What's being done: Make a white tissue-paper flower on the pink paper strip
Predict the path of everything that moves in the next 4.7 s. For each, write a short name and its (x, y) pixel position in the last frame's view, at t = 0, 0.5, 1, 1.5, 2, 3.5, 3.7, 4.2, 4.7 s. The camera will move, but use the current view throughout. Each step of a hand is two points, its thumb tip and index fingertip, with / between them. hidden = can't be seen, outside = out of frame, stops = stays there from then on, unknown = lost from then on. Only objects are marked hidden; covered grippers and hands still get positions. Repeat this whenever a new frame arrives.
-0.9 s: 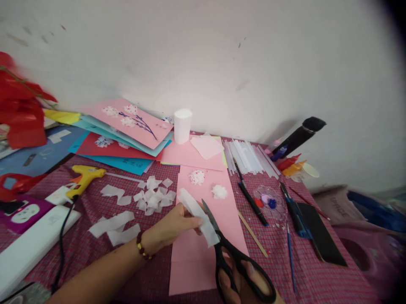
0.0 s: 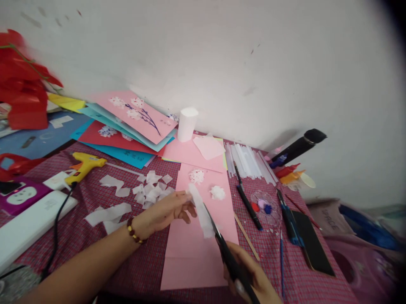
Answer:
black-handled scissors: (228, 255) (224, 258) (223, 256) (224, 256) (227, 251) (218, 253) (217, 252) (216, 249) (215, 245)
white tissue-paper strip: (202, 211) (195, 214) (193, 210) (195, 211) (192, 200) (190, 197) (189, 199) (187, 192) (188, 198)
left hand: (190, 193)/(197, 204) (189, 191)/(192, 202) (188, 190)/(192, 199) (190, 200)/(192, 202) (190, 196)/(188, 199) (187, 194)/(186, 201) (189, 194)/(183, 202) (188, 193)/(184, 173) (190, 199)/(185, 178)
right hand: (235, 282)/(219, 243) (225, 281)/(221, 246) (225, 281)/(219, 244) (227, 278)/(218, 244) (235, 271)/(218, 245) (226, 274)/(210, 245) (226, 274)/(209, 245) (230, 273)/(207, 247) (229, 270)/(206, 249)

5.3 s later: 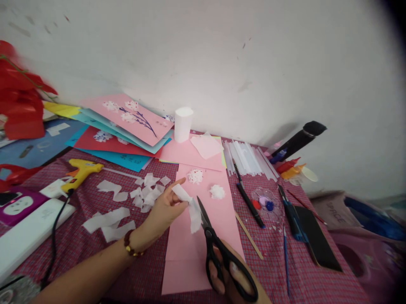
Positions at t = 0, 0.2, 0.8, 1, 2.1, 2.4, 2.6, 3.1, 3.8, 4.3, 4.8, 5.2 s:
white tissue-paper strip: (190, 205) (190, 205) (189, 208) (188, 207) (192, 211) (192, 212) (192, 210) (191, 205) (193, 226) (193, 248) (193, 247) (202, 232)
left hand: (190, 202)/(184, 179) (189, 202)/(186, 180) (190, 204)/(189, 181) (191, 204)/(189, 181) (194, 215)/(196, 208) (189, 217)/(190, 216) (186, 206)/(190, 210) (189, 196)/(189, 204) (196, 224)/(189, 236) (198, 233)/(184, 248) unknown
right hand: (235, 265)/(208, 244) (240, 268)/(210, 248) (232, 266)/(209, 252) (236, 277)/(208, 258) (237, 270)/(210, 252) (237, 269)/(211, 258) (237, 268)/(213, 256) (238, 267)/(211, 253) (226, 254)/(218, 238) (206, 238)/(205, 243) (205, 232)/(207, 236) (214, 224)/(217, 228)

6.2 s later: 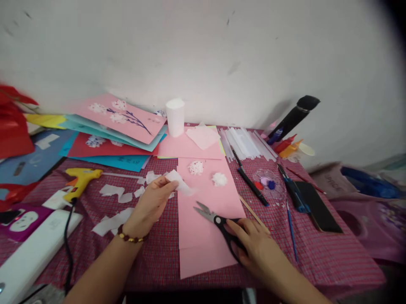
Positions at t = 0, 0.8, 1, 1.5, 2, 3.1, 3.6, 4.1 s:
black-handled scissors: (224, 225) (227, 240) (226, 237) (225, 239) (225, 240) (217, 229) stops
white tissue-paper strip: (180, 182) (180, 190) (181, 190) (180, 189) (181, 192) (188, 199) (190, 199) (191, 199)
left hand: (178, 181)/(176, 182) (180, 185)/(183, 183) (181, 187)/(183, 185) (180, 185)/(182, 185) (181, 186)/(183, 185) (185, 191)/(185, 189) (192, 197)/(192, 193) (193, 200)/(196, 196)
right hand: (240, 243)/(227, 223) (251, 270)/(218, 236) (249, 268)/(217, 234) (250, 266)/(217, 241) (251, 269)/(217, 243) (237, 255)/(210, 236) (234, 248)/(211, 232) (238, 245)/(213, 232)

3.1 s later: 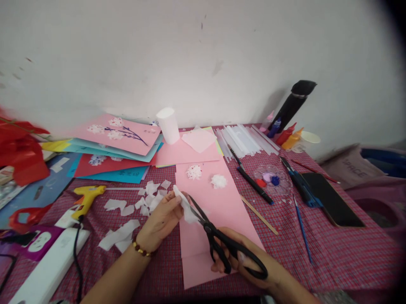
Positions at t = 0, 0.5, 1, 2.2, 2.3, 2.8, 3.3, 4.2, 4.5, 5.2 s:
black-handled scissors: (218, 236) (217, 234) (218, 233) (340, 274) (300, 277) (214, 246) (198, 237) (222, 237) (222, 236) (224, 231)
white tissue-paper strip: (186, 207) (189, 206) (190, 206) (188, 201) (192, 206) (177, 220) (168, 216) (153, 239) (148, 246) (148, 246)
left hand: (182, 199)/(184, 196) (190, 204)/(191, 200) (192, 206)/(195, 203) (188, 207)/(189, 196) (195, 210)/(195, 195) (183, 218)/(180, 194) (172, 215)/(170, 194) (167, 224)/(167, 218) (164, 216)/(161, 222) unknown
right hand: (240, 262)/(213, 242) (235, 255)/(213, 238) (240, 251)/(215, 239) (336, 296)/(322, 252) outside/(285, 254) (223, 270)/(206, 234) (204, 256)/(191, 227) (244, 254)/(224, 230) (242, 253)/(225, 228) (234, 243)/(223, 231)

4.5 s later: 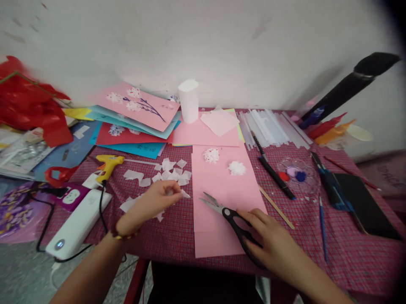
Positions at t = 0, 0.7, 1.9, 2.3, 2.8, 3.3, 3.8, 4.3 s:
black-handled scissors: (232, 219) (238, 215) (243, 213) (251, 226) (213, 228) (211, 213) (217, 222) (205, 216)
white tissue-paper strip: (159, 215) (159, 215) (174, 205) (169, 207) (182, 209) (178, 201) (173, 195) (176, 195)
right hand: (250, 237)/(236, 213) (247, 228)/(236, 215) (262, 230)/(251, 213) (264, 239)/(244, 212) (227, 255)/(205, 220) (214, 224)/(206, 210) (230, 237)/(209, 220) (213, 229)/(200, 219)

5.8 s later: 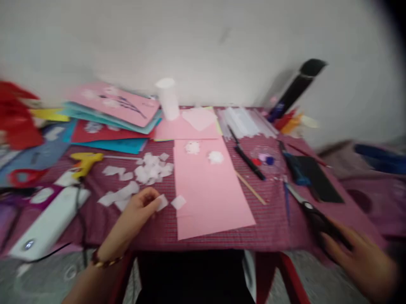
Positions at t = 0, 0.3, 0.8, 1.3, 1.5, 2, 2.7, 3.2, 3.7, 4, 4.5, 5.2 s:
small white tissue square: (179, 202) (179, 202) (179, 202) (171, 206) (171, 207) (170, 206) (154, 181) hidden hidden hidden hidden hidden
pile of white tissue squares: (153, 168) (153, 168) (153, 168) (153, 168) (153, 168) (153, 168) (153, 168) (142, 173) (144, 173) (138, 174) stops

